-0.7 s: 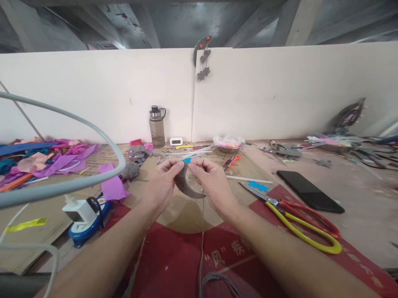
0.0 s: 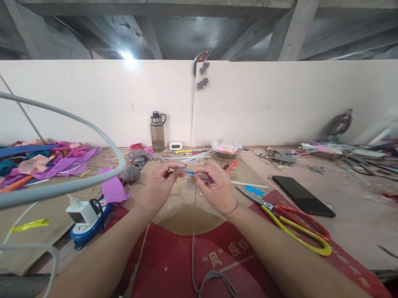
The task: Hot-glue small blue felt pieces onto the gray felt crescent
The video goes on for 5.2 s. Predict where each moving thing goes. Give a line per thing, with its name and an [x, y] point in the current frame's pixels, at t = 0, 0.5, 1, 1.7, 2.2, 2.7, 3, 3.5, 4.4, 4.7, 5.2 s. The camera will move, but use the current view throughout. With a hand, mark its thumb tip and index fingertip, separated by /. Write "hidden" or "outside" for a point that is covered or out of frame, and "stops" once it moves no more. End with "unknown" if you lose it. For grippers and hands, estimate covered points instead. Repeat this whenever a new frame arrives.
gray felt crescent with blue tip: [187, 173] [185, 177] [183, 173] [172, 173] [156, 163] [159, 164] [161, 162] [168, 166] stops
blue hot glue gun: [221, 184] [221, 184] [221, 184] [221, 184] [210, 183] [212, 180] [216, 161] [207, 165] [203, 167] stops
gray cord: [196, 269] [191, 267] [192, 265] [192, 266] [189, 264] [189, 266] stops
left hand: [181, 169]/[185, 166] [177, 177]/[185, 176] [186, 177]/[187, 174] [174, 163]/[173, 166] [155, 154]/[154, 157] [159, 155]/[159, 158] [163, 157]/[163, 159] [171, 161]/[170, 164] [176, 164]/[175, 166] [174, 162]/[173, 163] [174, 162]/[174, 163]
right hand: [197, 174]/[192, 173] [195, 177]/[189, 177] [192, 172]/[193, 174] [187, 174]/[182, 178] [209, 175]/[215, 181] [216, 189]/[215, 187] [214, 173]/[212, 168] [204, 176]/[200, 171] stops

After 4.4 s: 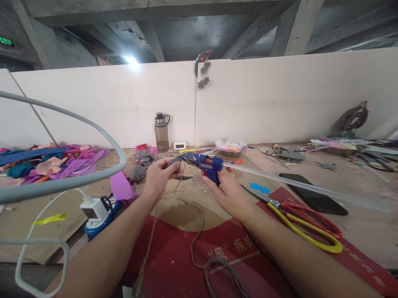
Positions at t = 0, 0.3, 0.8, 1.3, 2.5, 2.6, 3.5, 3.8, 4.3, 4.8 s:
gray felt crescent with blue tip: [174, 163] [173, 163] [173, 163] [173, 163] [156, 151] [157, 151] [155, 152] [156, 152] [156, 158] [175, 168]
blue hot glue gun: [206, 164] [207, 164] [207, 164] [208, 164] [218, 163] [217, 164] [216, 166] [216, 165] [221, 160] [212, 174]
left hand: [180, 163]/[179, 165] [178, 160]/[178, 162] [179, 161]/[178, 162] [177, 159]/[176, 161] [171, 169]/[178, 166] [171, 169]/[178, 166] [172, 168]/[177, 164] [172, 169]/[178, 166] [170, 162]/[169, 158] [176, 159]/[176, 162]
right hand: [205, 176]/[203, 170] [206, 176]/[203, 170] [206, 176]/[203, 170] [206, 176]/[204, 169] [217, 176]/[215, 177] [216, 176]/[214, 178] [215, 178]/[211, 175] [217, 177]/[213, 174] [219, 172]/[217, 174] [211, 177]/[220, 182]

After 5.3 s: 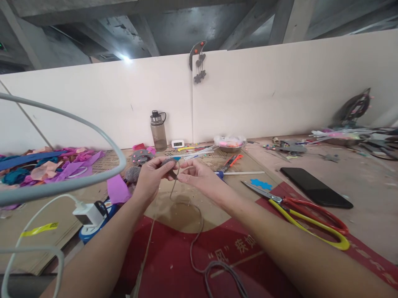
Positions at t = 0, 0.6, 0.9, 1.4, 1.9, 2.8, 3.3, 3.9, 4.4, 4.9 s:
gray felt crescent with blue tip: [172, 168] [177, 174] [180, 178] [165, 159] [161, 161] [178, 172] [177, 173] [178, 173] [188, 171] [191, 174]
left hand: [175, 162]/[175, 164] [178, 163]/[179, 168] [181, 169]/[181, 171] [182, 180]/[189, 176] [179, 177]/[186, 172] [180, 173]/[184, 166] [180, 171]/[183, 167] [183, 172]/[179, 167] [189, 174]/[190, 168] [191, 170]/[193, 168]
right hand: [177, 175]/[181, 168] [188, 170]/[192, 171] [189, 168]/[191, 173] [197, 168]/[196, 172] [195, 174]/[190, 177] [192, 180]/[186, 179] [190, 173]/[192, 183] [193, 172]/[190, 171] [198, 171]/[197, 173] [197, 171]/[195, 173]

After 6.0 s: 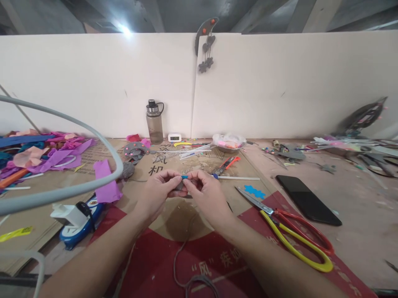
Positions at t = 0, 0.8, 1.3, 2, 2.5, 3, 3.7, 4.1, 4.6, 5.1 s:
gray felt crescent with blue tip: [181, 185] [172, 183] [163, 178] stops
gray cord: [177, 277] [174, 265] [176, 259] [175, 256] stops
left hand: [184, 176]/[181, 179] [173, 169]/[175, 173] [162, 162]/[162, 165] stops
right hand: [185, 180]/[184, 180] [188, 174]/[190, 181] [196, 167]/[194, 173] [193, 173]/[201, 179] [194, 172]/[196, 175] [190, 178]/[194, 178] [192, 175]/[196, 177] [193, 175]/[197, 176] [190, 177]/[194, 176] [190, 178]/[195, 179]

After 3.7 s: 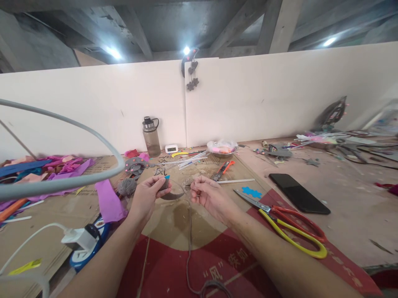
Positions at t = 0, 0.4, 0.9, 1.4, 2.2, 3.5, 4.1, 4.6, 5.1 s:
gray felt crescent with blue tip: [166, 190] [166, 190] [166, 190] [166, 190] [178, 197] [176, 193] [164, 184] [162, 185] [145, 179]
blue hot glue gun: [214, 183] [214, 183] [214, 183] [214, 183] [214, 183] [214, 183] [206, 188] [206, 187] [216, 165]
gray cord: [188, 262] [188, 262] [188, 262] [188, 262] [188, 267] [189, 263] [187, 268] [186, 273] [186, 263]
left hand: [166, 178]/[166, 180] [166, 177]/[166, 180] [165, 177]/[165, 179] [165, 177]/[165, 179] [178, 186]/[178, 186] [177, 180]/[177, 185] [163, 174]/[165, 177] [158, 177]/[158, 176] [158, 182]/[156, 181]
right hand: [194, 185]/[198, 186] [195, 185]/[199, 185] [193, 187]/[196, 185] [193, 187]/[197, 188] [186, 189]/[185, 183] [188, 189]/[185, 187] [208, 182]/[212, 187] [213, 194]/[215, 198] [215, 182]/[210, 172]

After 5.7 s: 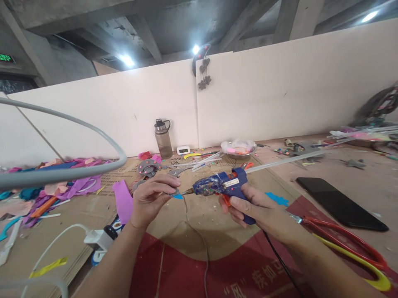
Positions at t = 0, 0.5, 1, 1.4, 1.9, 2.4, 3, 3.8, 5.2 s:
gray felt crescent with blue tip: [168, 175] [170, 176] [170, 175] [170, 175] [170, 176] [171, 178] [173, 185] stops
left hand: [174, 193]/[177, 192] [173, 194]/[175, 193] [173, 195]/[176, 194] [172, 197]/[176, 194] [175, 197]/[180, 195] [176, 196]/[181, 194] [181, 187]/[180, 184] [182, 185]/[181, 187] [177, 183]/[176, 184]
right hand: [229, 197]/[226, 202] [229, 198]/[227, 203] [228, 198]/[225, 201] [229, 197]/[228, 203] [228, 199]/[226, 204] [227, 199]/[227, 204] [226, 197]/[228, 204] [224, 200]/[218, 190] [222, 190]/[221, 196]

